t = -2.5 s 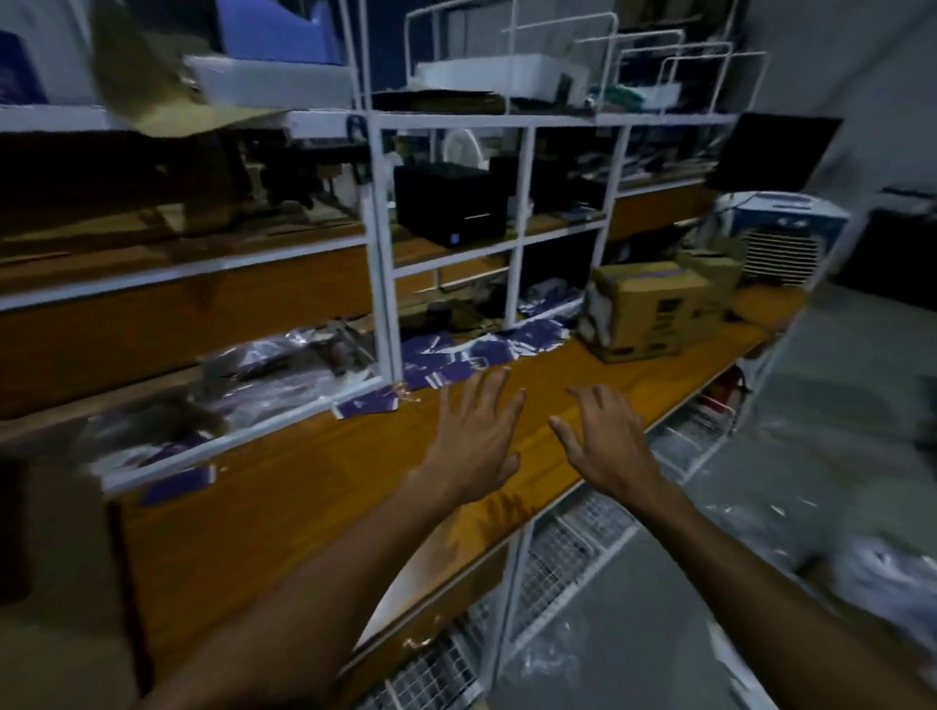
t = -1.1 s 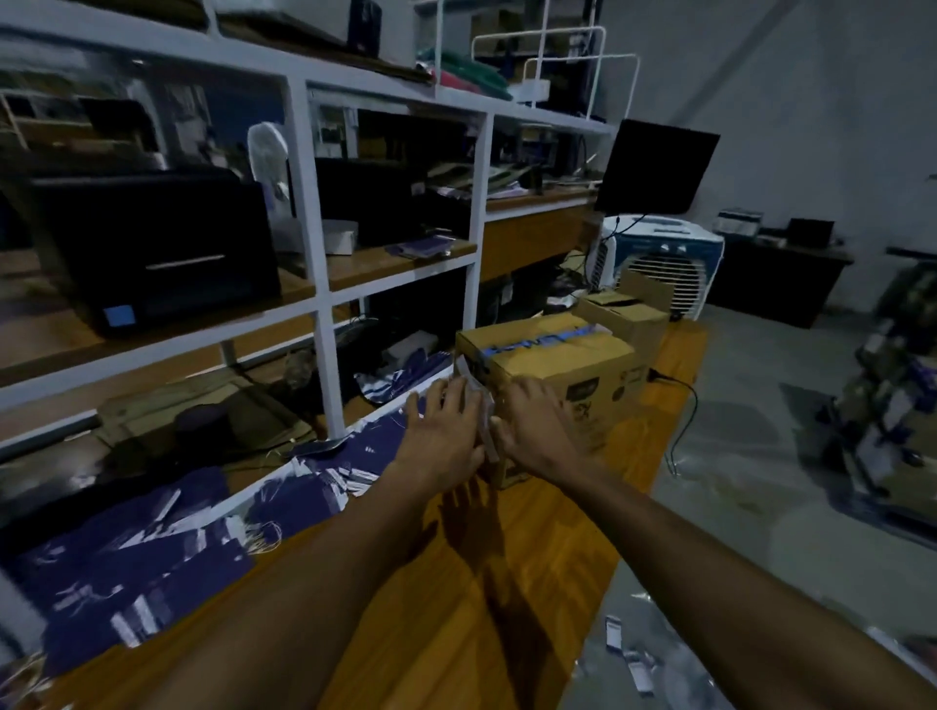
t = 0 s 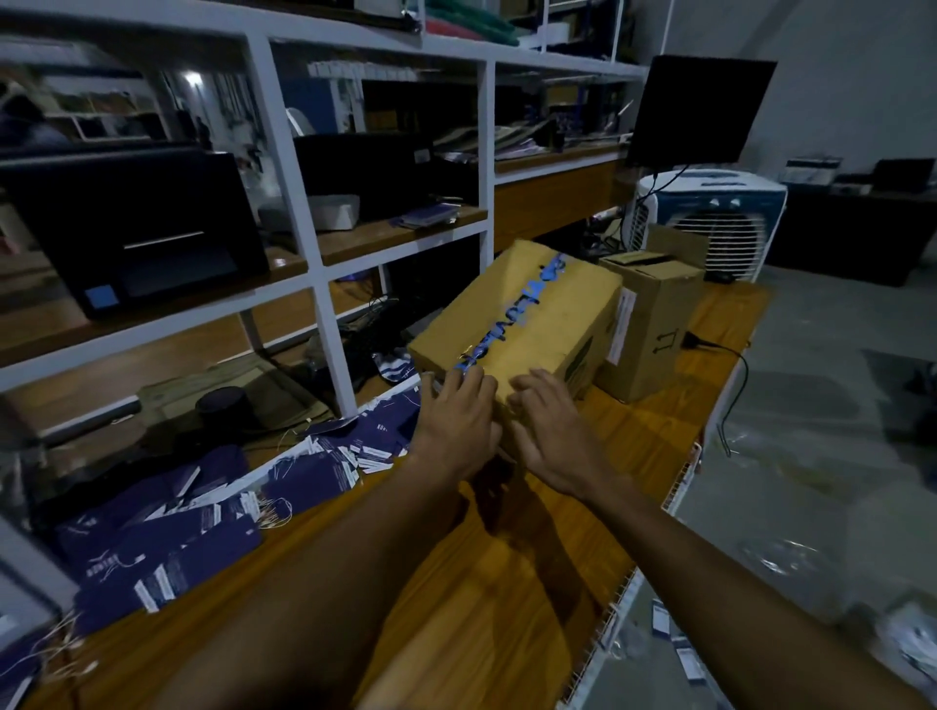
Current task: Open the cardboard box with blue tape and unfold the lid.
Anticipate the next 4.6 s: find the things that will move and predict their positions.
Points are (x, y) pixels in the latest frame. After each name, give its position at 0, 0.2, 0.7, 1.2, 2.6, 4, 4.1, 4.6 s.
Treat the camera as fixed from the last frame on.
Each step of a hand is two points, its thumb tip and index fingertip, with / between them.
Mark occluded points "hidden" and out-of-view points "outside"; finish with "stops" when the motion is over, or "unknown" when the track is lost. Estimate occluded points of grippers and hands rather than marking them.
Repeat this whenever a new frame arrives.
cardboard box with blue tape: (515, 334) (469, 350) (459, 430) (430, 456) hidden hidden hidden hidden
left hand: (495, 417)/(484, 389) (468, 440)/(453, 426) (454, 423)/(440, 393) (400, 400)/(373, 378) outside unknown
right hand: (516, 421)/(514, 399) (483, 444)/(484, 424) (502, 436)/(518, 427) (478, 406)/(503, 368) unknown

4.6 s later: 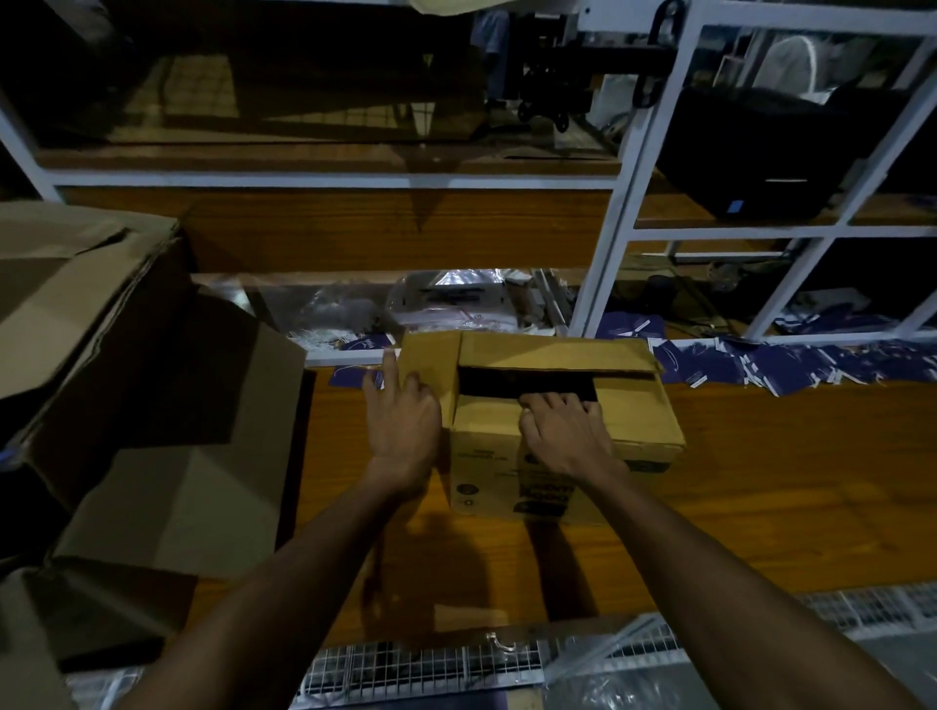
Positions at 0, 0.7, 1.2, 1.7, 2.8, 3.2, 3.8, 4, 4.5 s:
cardboard box with blue tape: (549, 425) (557, 423) (549, 447) (542, 468) (520, 455) (518, 456) (524, 437) stops
left hand: (444, 425)/(428, 408) (458, 413)/(460, 416) (438, 436)/(439, 442) (424, 451)/(418, 431) (480, 404)/(475, 353) (480, 405)/(478, 351) (537, 420)/(524, 415) (549, 430)/(532, 429) (564, 397)/(539, 406)
right hand: (528, 409)/(526, 397) (524, 415)/(523, 401) (514, 441)/(512, 428) (507, 453)/(506, 442) (541, 383)/(545, 363) (523, 409)/(525, 373) (606, 395)/(622, 373) (636, 427)/(640, 420) (638, 413)/(643, 399)

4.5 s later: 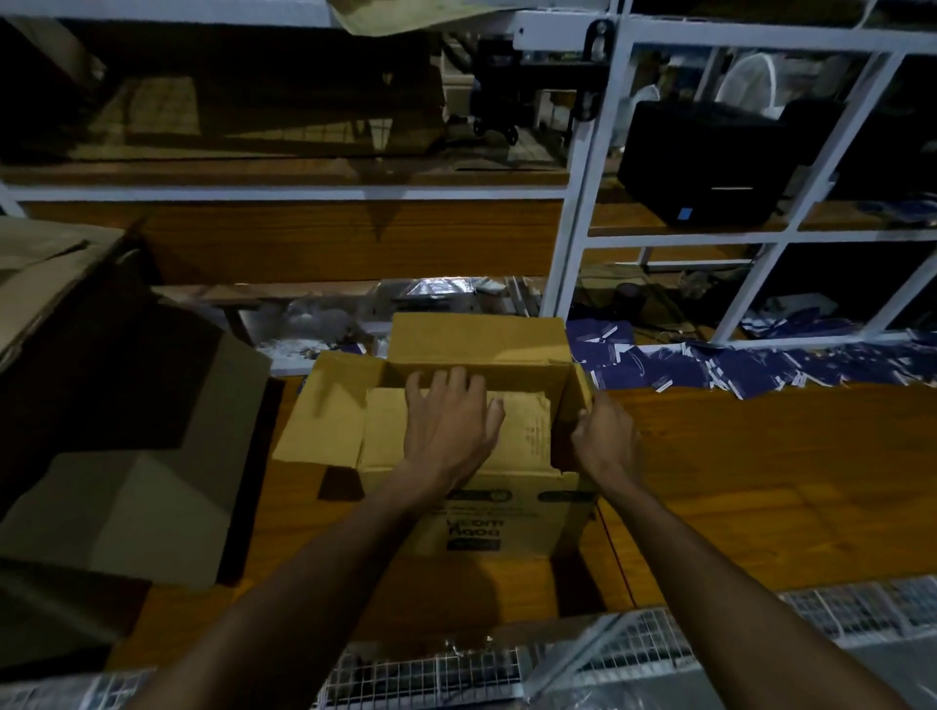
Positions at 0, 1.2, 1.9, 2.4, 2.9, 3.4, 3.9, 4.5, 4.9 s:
cardboard box with blue tape: (471, 436) (476, 418) (492, 421) (504, 345) (424, 161) (151, 68) outside (33, 234) (101, 325)
left hand: (498, 397)/(478, 407) (471, 488)/(473, 468) (394, 530)/(405, 436) (377, 453)/(377, 345) (177, 288)/(107, 46) outside outside outside outside
right hand: (581, 414)/(588, 401) (500, 485)/(500, 469) (513, 530)/(528, 458) (536, 441)/(542, 364) (457, 253)/(475, 93) outside outside outside outside

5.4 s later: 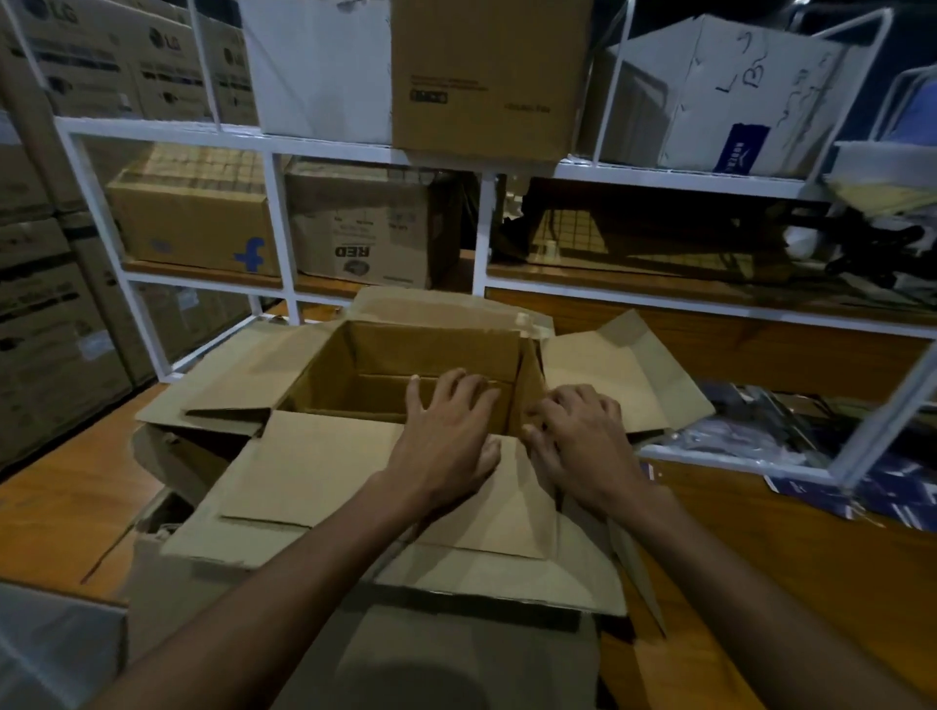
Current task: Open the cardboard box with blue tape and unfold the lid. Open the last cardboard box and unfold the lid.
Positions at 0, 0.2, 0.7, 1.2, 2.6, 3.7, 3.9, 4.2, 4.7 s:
left hand: (499, 433)/(496, 385) (595, 446)/(593, 392) outside outside outside outside outside outside outside
right hand: (528, 426)/(529, 416) (604, 433)/(604, 415) outside outside outside outside outside outside outside

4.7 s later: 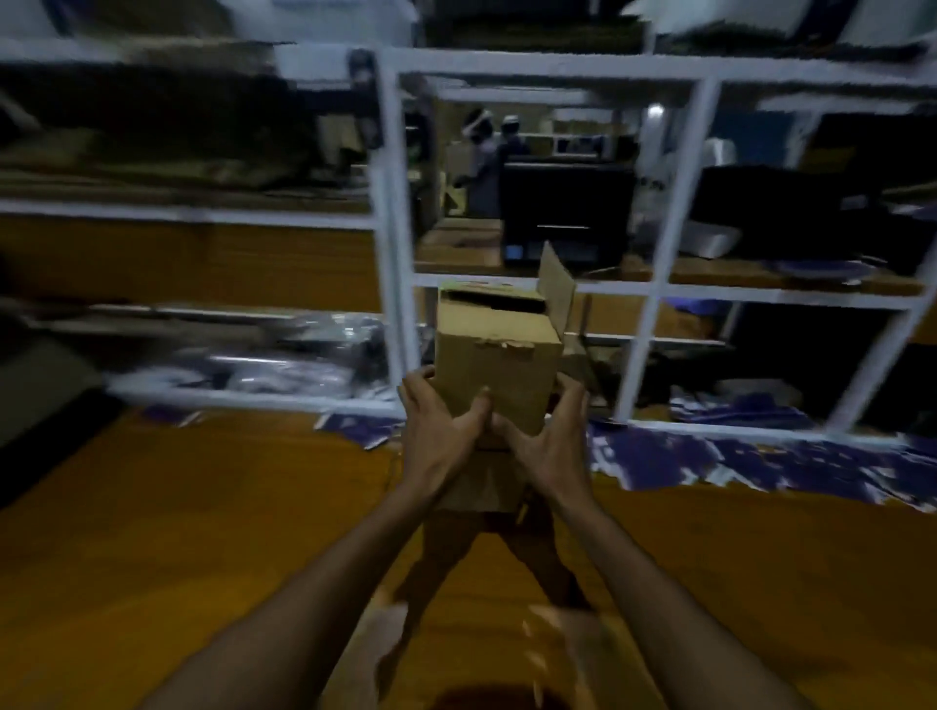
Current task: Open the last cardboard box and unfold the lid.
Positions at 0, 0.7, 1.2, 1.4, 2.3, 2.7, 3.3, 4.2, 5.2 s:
small tall cardboard box with white label: (495, 388) (204, 422) (181, 455) (180, 455) (206, 462) (179, 468) (142, 470) (144, 469) (150, 469)
left hand: (497, 387)/(448, 369) (115, 378)/(144, 405) (100, 381)/(120, 390) (162, 380)/(140, 338) (182, 401)/(190, 375) (160, 414)/(153, 397) (103, 398)/(118, 387) (114, 402)/(140, 390) (91, 391)/(103, 393)
right hand: (495, 417)/(551, 376) (189, 400)/(241, 407) (198, 398)/(262, 395) (176, 375)/(253, 351) (236, 392)/(251, 392) (245, 392)/(251, 385) (201, 380)/(197, 371) (179, 381)/(187, 368) (154, 381)/(185, 369)

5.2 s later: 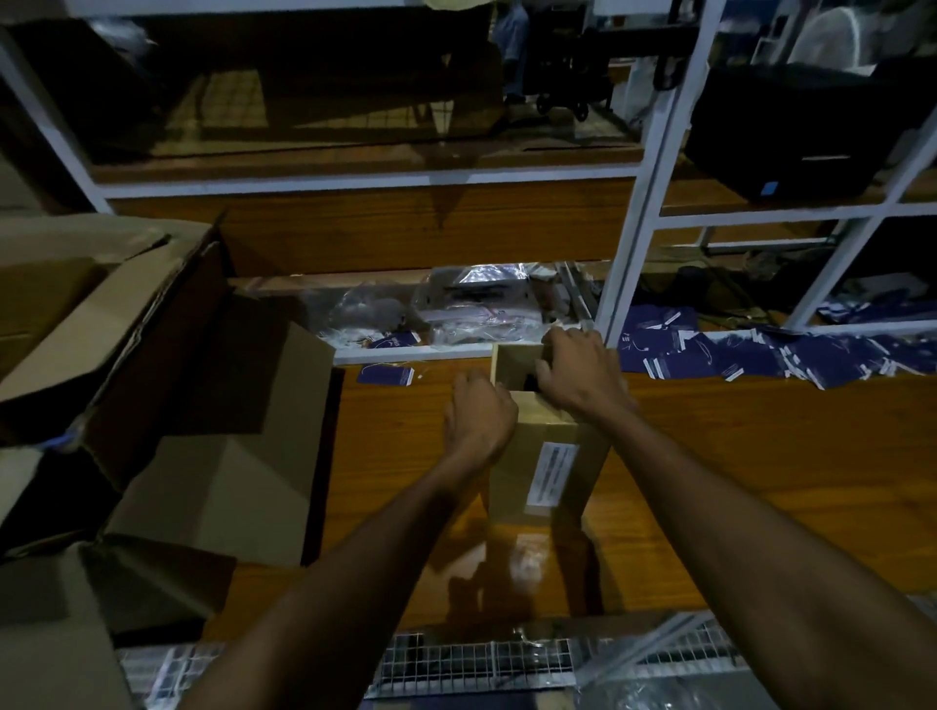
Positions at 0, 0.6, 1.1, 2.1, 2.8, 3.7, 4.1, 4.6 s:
small tall cardboard box with white label: (545, 436) (551, 431) (548, 430) (554, 421) (544, 420) (548, 421) (556, 427) (552, 415)
left hand: (500, 381)/(492, 379) (502, 394)/(492, 355) (516, 381)/(517, 373) (517, 344)/(520, 372) (534, 408)/(523, 403) (608, 429)/(509, 348) (580, 436)/(521, 339) (550, 426)/(518, 332)
right hand: (539, 364)/(549, 347) (631, 328)/(629, 321) (595, 366)/(607, 372) (609, 357)/(612, 365) (582, 366)/(591, 313) (593, 346)/(607, 342) (617, 351)/(618, 355) (617, 365)/(618, 353)

